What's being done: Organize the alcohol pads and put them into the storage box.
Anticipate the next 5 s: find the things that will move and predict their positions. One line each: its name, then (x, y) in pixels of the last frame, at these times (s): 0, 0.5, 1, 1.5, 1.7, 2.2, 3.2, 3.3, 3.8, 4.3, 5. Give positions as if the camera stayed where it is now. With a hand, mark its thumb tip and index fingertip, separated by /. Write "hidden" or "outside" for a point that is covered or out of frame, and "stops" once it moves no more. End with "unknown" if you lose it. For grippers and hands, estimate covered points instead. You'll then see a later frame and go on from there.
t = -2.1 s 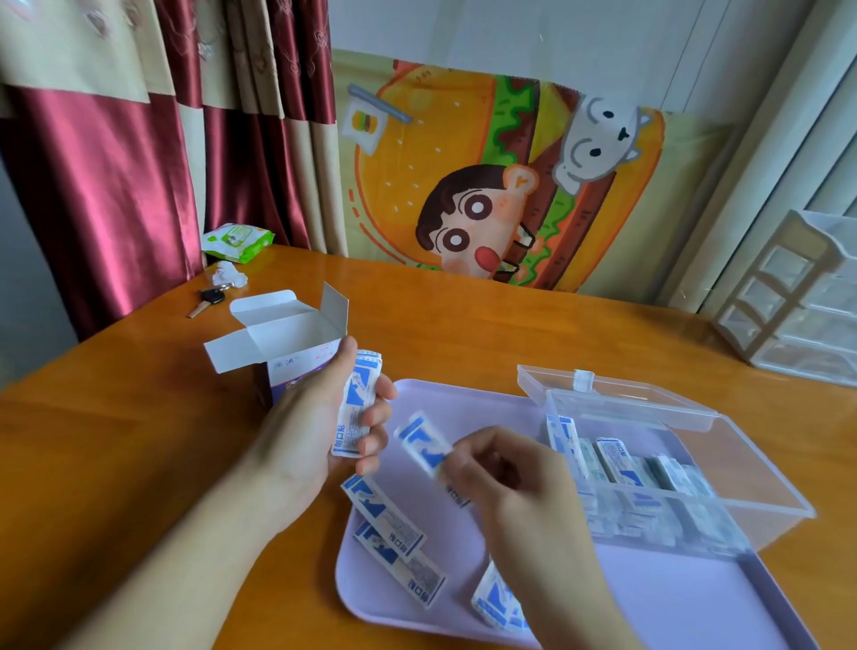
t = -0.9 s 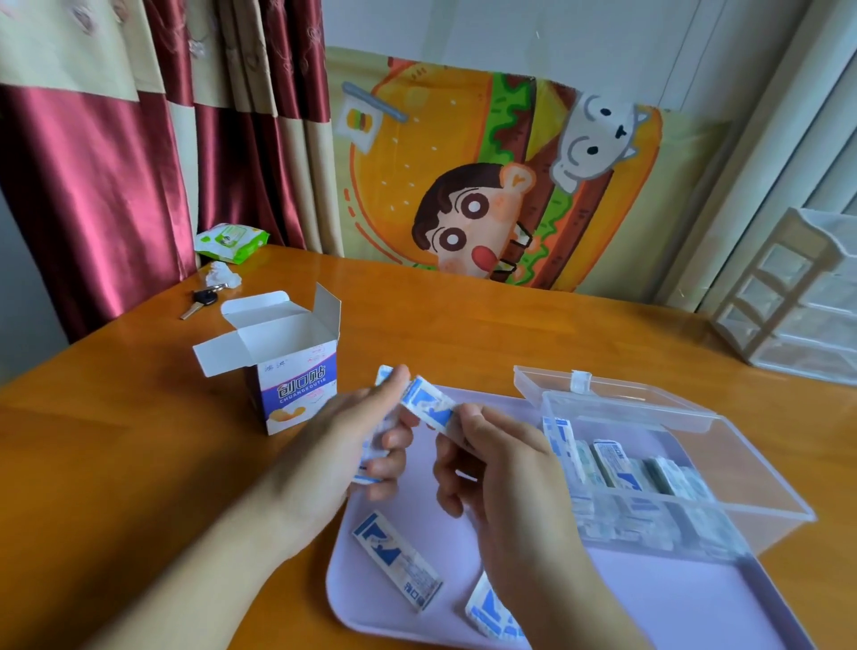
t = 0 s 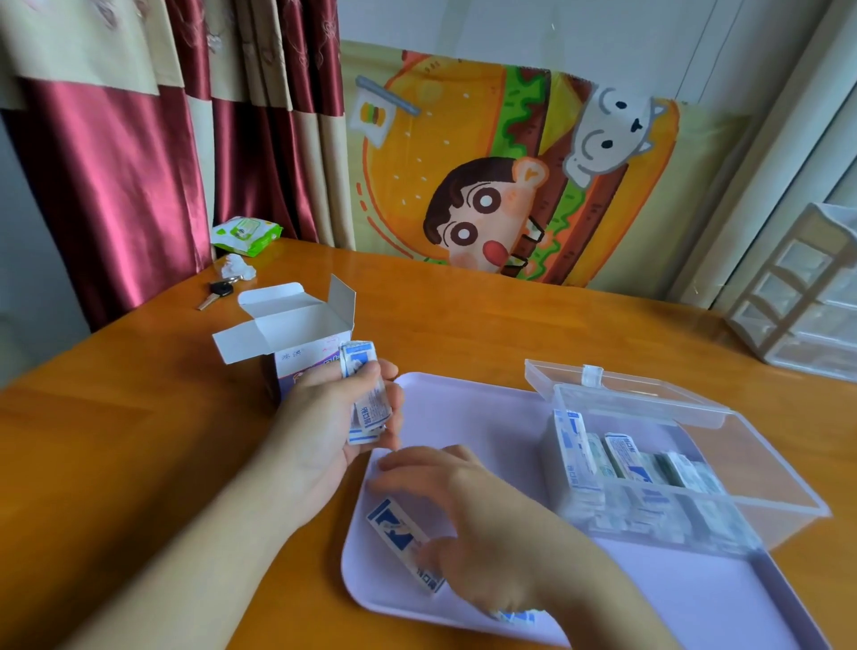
stack of blue and white pads: (360, 395) (370, 397) (420, 449) (406, 423) (409, 428) (423, 416) (435, 428) (436, 429) (441, 430) (468, 471) (451, 480)
blue and white wrapped pad: (406, 543) (423, 502) (443, 459) (422, 415) hidden hidden hidden hidden hidden hidden hidden
blue and white wrapped pad: hidden hidden hidden (525, 553) (524, 543) (513, 519) (445, 427) (447, 428) hidden hidden hidden
blue and white wrapped pad: (505, 591) (505, 591) (505, 591) (505, 591) (505, 591) (505, 591) (514, 569) (514, 570) (496, 556) (508, 560) (481, 543)
left hand: (377, 367)/(392, 376) (388, 377)/(401, 393) (465, 403)/(469, 451) (439, 409)/(441, 424) (454, 406)/(430, 437) (449, 401)/(449, 448) (476, 434)/(458, 468) (475, 435)/(457, 471) (472, 434)/(460, 473) (500, 499)/(489, 491) (473, 546)/(449, 507)
right hand: (428, 544)/(368, 478) (423, 493)/(415, 467) (452, 427)/(454, 428) (598, 475)/(567, 482) (512, 562)/(543, 552) (537, 533)/(536, 548) (483, 570)/(517, 484) (487, 578)/(513, 492) (495, 581)/(525, 519) (493, 571)/(516, 529) (489, 559)/(520, 555)

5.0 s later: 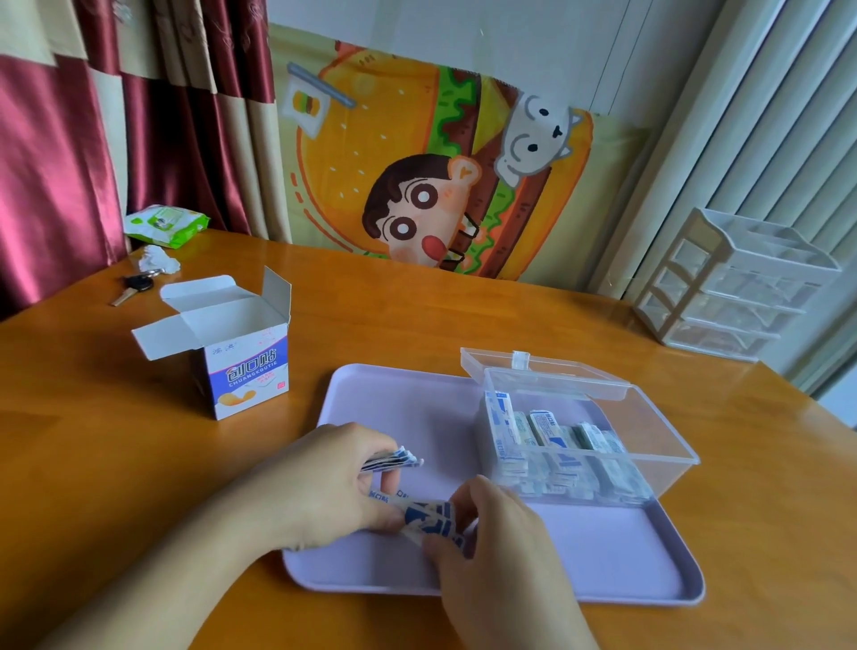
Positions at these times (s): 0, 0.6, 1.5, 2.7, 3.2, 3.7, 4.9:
stack of blue and white pads: (390, 461) (270, 337) (372, 408) (346, 419) (364, 425) (440, 403) (546, 433)
blue and white wrapped pad: (418, 515) (392, 380) (388, 422) hidden hidden hidden hidden
left hand: (411, 519)/(389, 487) (320, 348)/(319, 358) (413, 397)/(413, 427) unknown
right hand: (426, 530)/(454, 522) (417, 379)/(414, 374) (392, 386)/(402, 420) (349, 431)/(350, 440) (360, 427)/(346, 437) (439, 405)/(440, 421) (531, 427)/(576, 429)

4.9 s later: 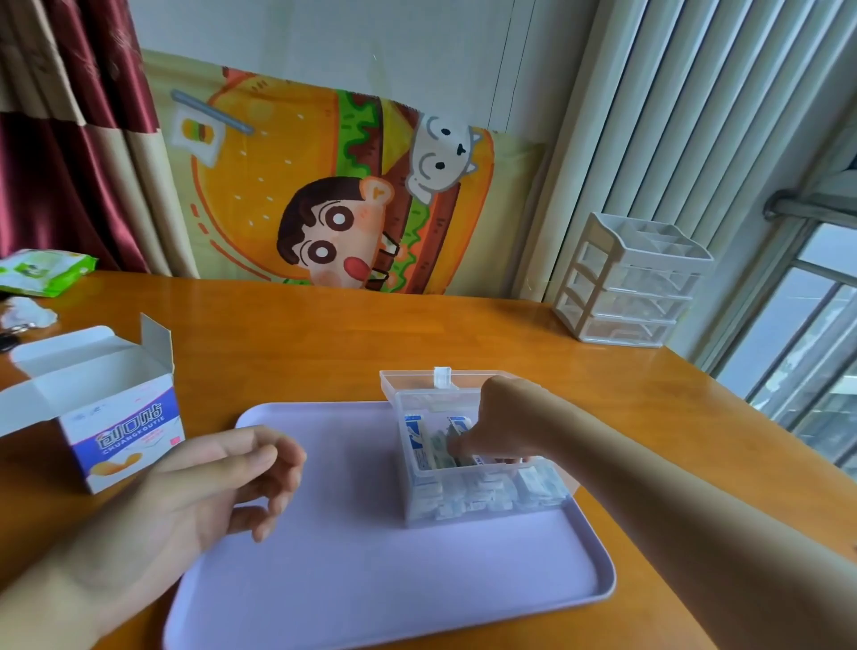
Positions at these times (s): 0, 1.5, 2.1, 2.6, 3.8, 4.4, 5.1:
clear plastic storage box: (479, 453) (479, 453) (479, 453) (479, 453) (479, 453) (484, 457) (416, 482)
left hand: (271, 483)/(299, 470) (283, 499)/(305, 486) (287, 505)/(308, 492) (285, 513)/(311, 495) (326, 502)/(321, 495) (401, 444)/(401, 469) (335, 471)/(313, 509)
right hand: (446, 446)/(490, 441) (512, 428)/(519, 427) (511, 436)/(519, 433) (532, 427)/(528, 419) (514, 437)/(526, 432) (493, 450)/(514, 451) (436, 470)/(459, 468)

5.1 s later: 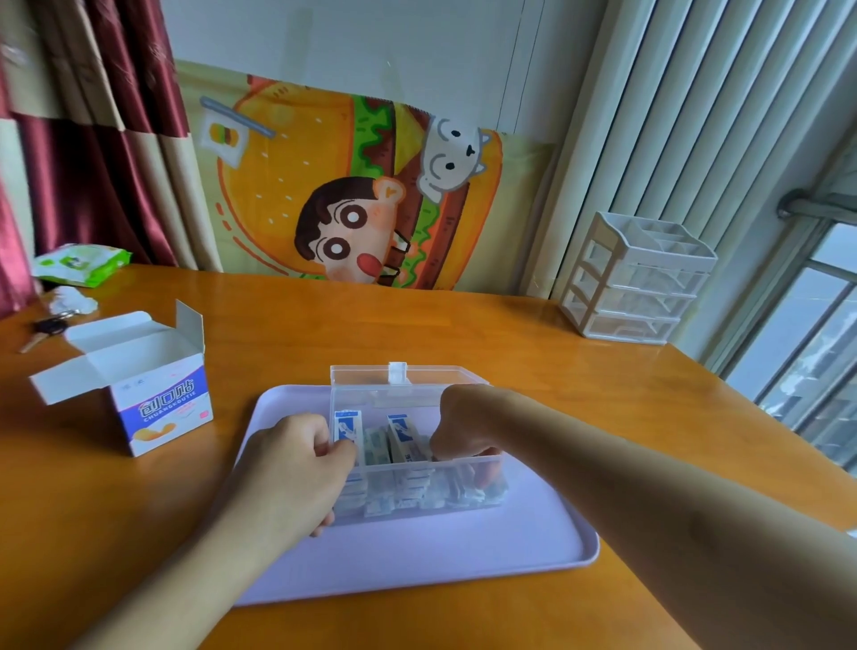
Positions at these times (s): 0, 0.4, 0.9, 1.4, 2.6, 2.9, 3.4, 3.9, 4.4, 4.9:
stack of blue and white pads: hidden hidden hidden hidden hidden hidden hidden hidden (457, 410) (417, 374)
left hand: (345, 439)/(325, 469) (342, 441)/(320, 468) (349, 439)/(329, 470) (344, 440)/(321, 468) (350, 436)/(326, 467) (349, 437)/(325, 469) (350, 439)/(324, 470) (348, 439)/(324, 468) (346, 437)/(322, 468) (351, 401)/(315, 426)
right hand: (437, 446)/(458, 446) (442, 444)/(459, 442) (434, 448)/(458, 437) (439, 437)/(461, 439) (390, 439)/(424, 444) (453, 404)/(455, 431) (449, 438)/(466, 439) (456, 435)/(466, 436) (442, 411)/(446, 416) (428, 396)/(422, 408)

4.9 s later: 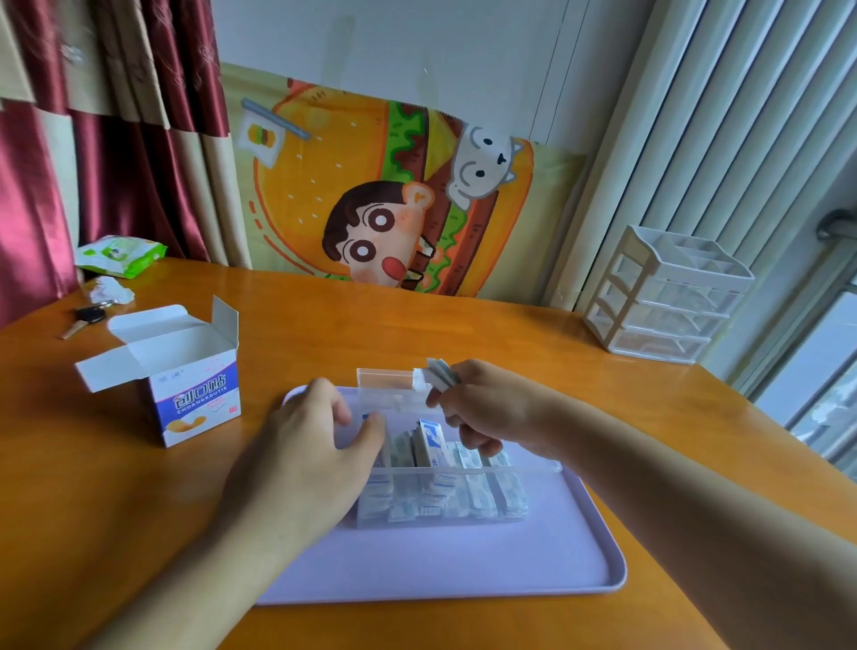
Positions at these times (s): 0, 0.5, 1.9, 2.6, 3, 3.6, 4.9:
stack of blue and white pads: (446, 382) (422, 346) (426, 404) (409, 379) (431, 418) (408, 426) (410, 431)
left hand: (383, 407)/(347, 429) (453, 364)/(448, 346) (455, 397)/(470, 405) (430, 377)/(460, 344) (389, 368)/(397, 362) (384, 410)/(402, 397) (366, 422)/(397, 413)
right hand: (456, 405)/(449, 417) (399, 393)/(401, 409) (413, 484)/(415, 328) (418, 391)/(415, 403) (433, 423)/(442, 437) (421, 433)/(430, 445) (417, 427)/(430, 429)

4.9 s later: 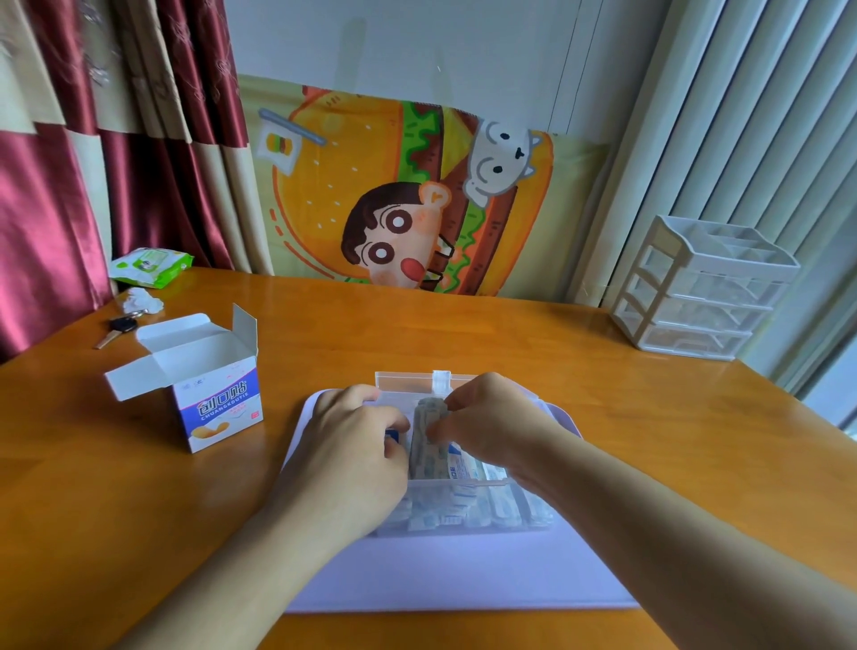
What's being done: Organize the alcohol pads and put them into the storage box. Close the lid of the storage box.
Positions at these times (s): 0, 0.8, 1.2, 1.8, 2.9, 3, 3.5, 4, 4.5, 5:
stack of blue and white pads: (428, 437) (426, 449) hidden hidden (423, 469) stops
clear plastic storage box: (462, 464) (462, 464) (462, 464) (462, 464) (462, 464) (462, 464) (483, 453) (495, 459) (513, 482) (516, 496)
left hand: (383, 428)/(415, 418) (389, 425)/(415, 408) (430, 438)/(430, 475) (437, 439)/(444, 455) (372, 407)/(367, 411) (376, 391)/(392, 407) (373, 403)/(386, 376) (372, 400)/(380, 363) (366, 395)/(384, 369) (396, 433)/(391, 384)
right hand: (436, 433)/(450, 435) (436, 429)/(453, 439) (465, 453)/(476, 460) (467, 442)/(474, 464) (558, 406)/(572, 425) (550, 398)/(545, 434) (544, 403)/(526, 386) (546, 390)/(538, 375) (575, 395)/(548, 390) (556, 427)/(545, 393)

